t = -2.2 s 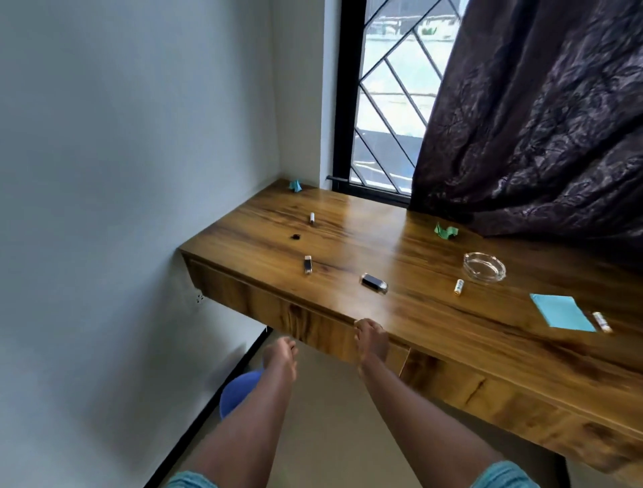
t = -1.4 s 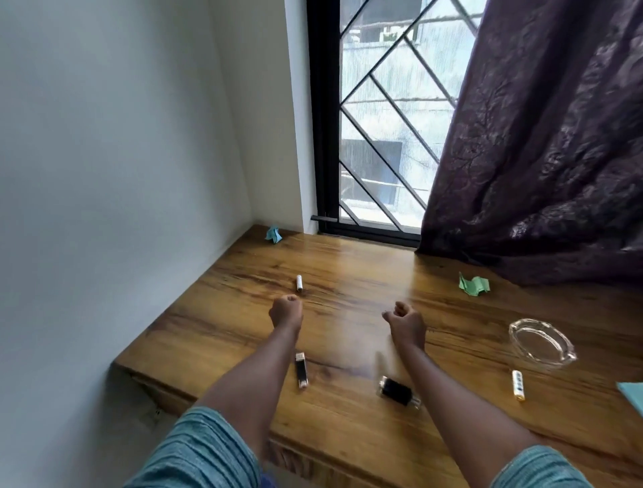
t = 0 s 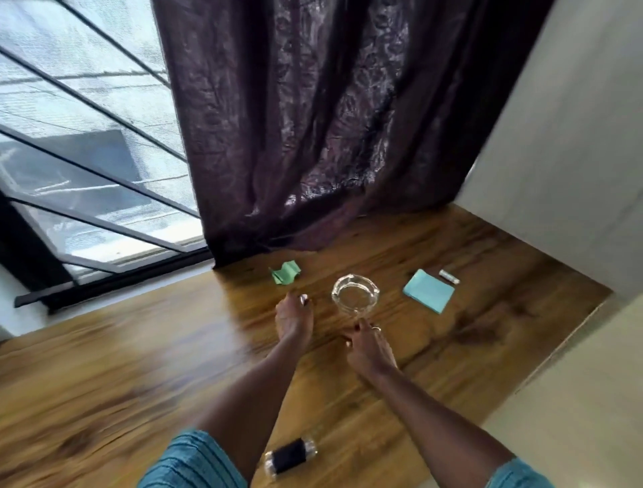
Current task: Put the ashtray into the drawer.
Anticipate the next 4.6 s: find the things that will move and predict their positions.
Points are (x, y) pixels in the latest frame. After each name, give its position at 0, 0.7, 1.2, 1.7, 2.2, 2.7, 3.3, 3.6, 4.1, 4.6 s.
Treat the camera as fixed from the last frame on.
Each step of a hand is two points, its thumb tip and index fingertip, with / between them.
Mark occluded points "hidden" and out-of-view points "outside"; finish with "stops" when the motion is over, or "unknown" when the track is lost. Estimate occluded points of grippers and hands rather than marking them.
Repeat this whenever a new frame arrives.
white battery: (303, 299) hidden hidden hidden (349, 298) stops
white battery: (361, 319) (359, 294) stops
white battery: (449, 277) (449, 277) (449, 277) (449, 277) (438, 269) (426, 261) hidden hidden hidden (363, 296)
left hand: (304, 298)/(299, 299) (340, 287)/(342, 289) (347, 293)/(340, 287) (343, 285)/(343, 283) (422, 269)/(419, 272) (413, 263)/(409, 267) (330, 284)/(338, 290) (330, 290)/(338, 295) (322, 324)/(320, 319) outside/(265, 481)
right hand: (349, 345)/(338, 331) (364, 274)/(355, 278) (358, 272)/(353, 274) (358, 277)/(355, 279) (442, 264)/(444, 268) (430, 261)/(426, 262) (360, 277)/(355, 274) (358, 277)/(350, 276) (363, 302)/(353, 304) (305, 477)/(291, 467)

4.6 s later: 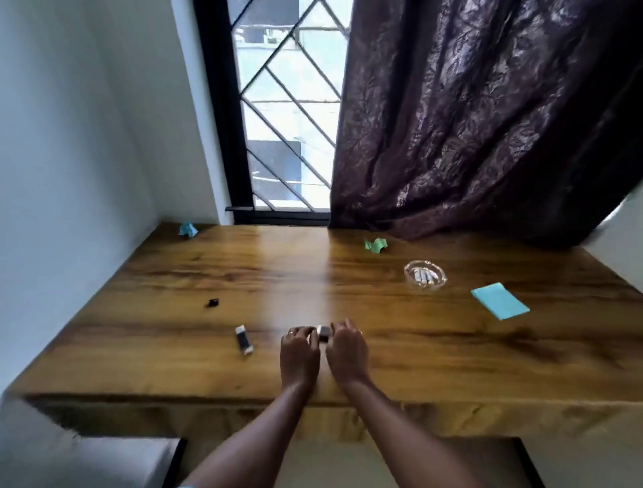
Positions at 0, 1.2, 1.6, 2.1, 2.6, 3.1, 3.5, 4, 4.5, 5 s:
wooden drawer: (226, 421) (246, 426) (246, 446) (246, 444) (251, 430) (255, 447) (255, 454) (258, 464) (220, 451) (220, 451)
left hand: (312, 333)/(314, 331) (207, 414)/(229, 415) (192, 459)/(222, 454) outside outside outside outside outside (281, 464)/(276, 465) (382, 297)/(383, 301)
right hand: (336, 331)/(331, 329) (296, 424)/(296, 423) (294, 460)/(288, 462) outside outside outside outside outside outside (406, 311)/(425, 297)

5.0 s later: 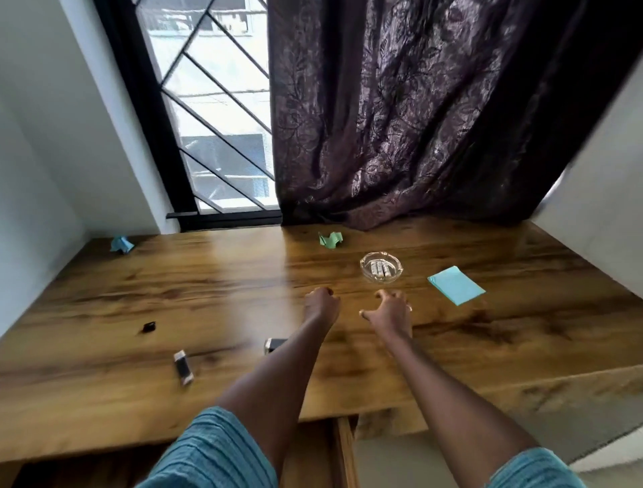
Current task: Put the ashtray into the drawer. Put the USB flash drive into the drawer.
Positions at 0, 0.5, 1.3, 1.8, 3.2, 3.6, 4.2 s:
glass ashtray: (381, 267) (376, 265) (369, 299) (294, 465) outside outside outside
left hand: (332, 299)/(335, 303) (359, 266)/(363, 269) (347, 300)/(354, 299) (277, 447)/(277, 441) outside outside (151, 419)/(152, 419)
right hand: (359, 311)/(378, 293) (363, 281)/(390, 245) (351, 321)/(383, 276) outside/(317, 416) outside outside (253, 435)/(282, 400)

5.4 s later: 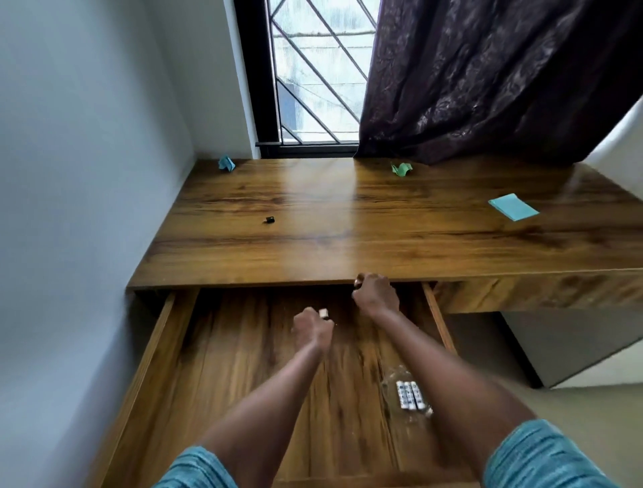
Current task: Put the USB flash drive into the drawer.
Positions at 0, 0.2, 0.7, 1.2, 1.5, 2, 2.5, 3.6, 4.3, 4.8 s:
slim black USB flash drive: (323, 315) (313, 358) (320, 390) (319, 393) (319, 401) stops
wide black USB flash drive: (359, 282) (350, 353) (348, 386) (352, 394) stops
tiny black USB dongle: (269, 219) (269, 219) (269, 219) (269, 219) (269, 219) (269, 219) hidden (332, 434) (339, 454) (343, 456)
left hand: (329, 321)/(323, 324) (313, 356)/(317, 371) (324, 395)/(310, 382) (318, 399)/(312, 393) (297, 370)/(289, 365) (252, 251)/(250, 250) (257, 235)/(251, 229) (315, 406)/(318, 404) (321, 415)/(318, 412) (325, 403)/(326, 404)
right hand: (363, 290)/(358, 282) (353, 351)/(349, 343) (354, 390)/(348, 376) (352, 382)/(356, 365) (353, 336)/(359, 333) (288, 242)/(294, 238) (267, 221)/(265, 223) (334, 436)/(326, 422) (336, 456)/(333, 446) (353, 421)/(348, 410)

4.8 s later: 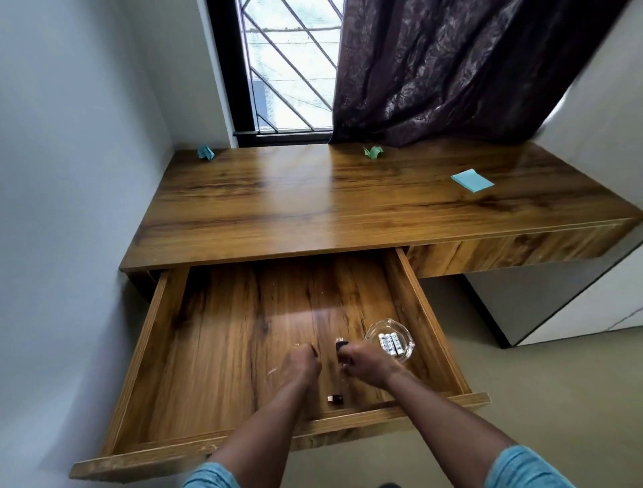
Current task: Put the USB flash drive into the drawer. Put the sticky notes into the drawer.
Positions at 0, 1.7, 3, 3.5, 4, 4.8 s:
blue sticky note pad: (472, 180) (471, 190) (345, 288) (344, 285) (346, 291) (346, 291)
left hand: (317, 356)/(317, 357) (458, 191)/(449, 197) (320, 298)/(323, 300) (326, 295)/(320, 297) (326, 314)/(326, 311) (321, 437)/(316, 428)
right hand: (342, 365)/(337, 359) (478, 188)/(483, 188) (362, 293)/(364, 292) (358, 290)/(359, 287) (366, 309)/(362, 311) (368, 432)/(347, 406)

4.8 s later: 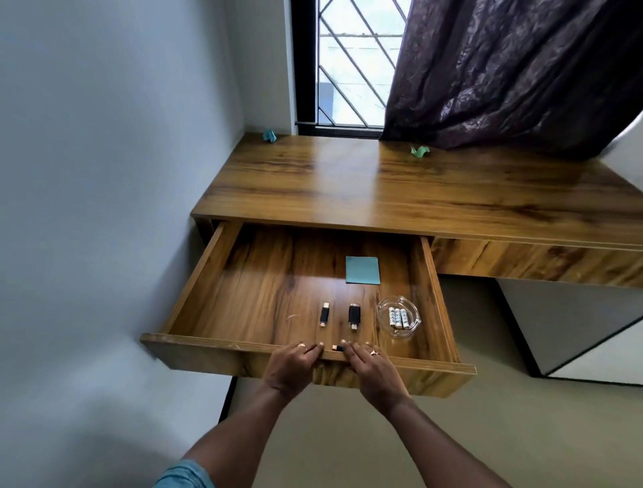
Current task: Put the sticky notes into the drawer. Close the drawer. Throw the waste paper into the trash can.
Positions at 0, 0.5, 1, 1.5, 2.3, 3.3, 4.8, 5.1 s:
wooden drawer: (313, 317) (316, 299) (317, 267) (320, 256) (307, 241) (299, 232) hidden hidden
crumpled green paper: (420, 151) (420, 151) (420, 151) (420, 151) (420, 151) (420, 151) (346, 143) (330, 144)
left hand: (318, 361)/(316, 358) (325, 313)/(323, 302) (319, 264)/(295, 244) (334, 245)/(319, 255) (326, 234)/(321, 244) (373, 176)/(376, 180) (286, 134)/(269, 126) (277, 132)/(258, 125)
right hand: (360, 374)/(345, 348) (361, 352)/(344, 323) (362, 305)/(350, 268) (363, 272)/(357, 248) (353, 259)/(355, 230) (400, 177)/(400, 178) (341, 148)/(339, 143) (326, 151)/(324, 151)

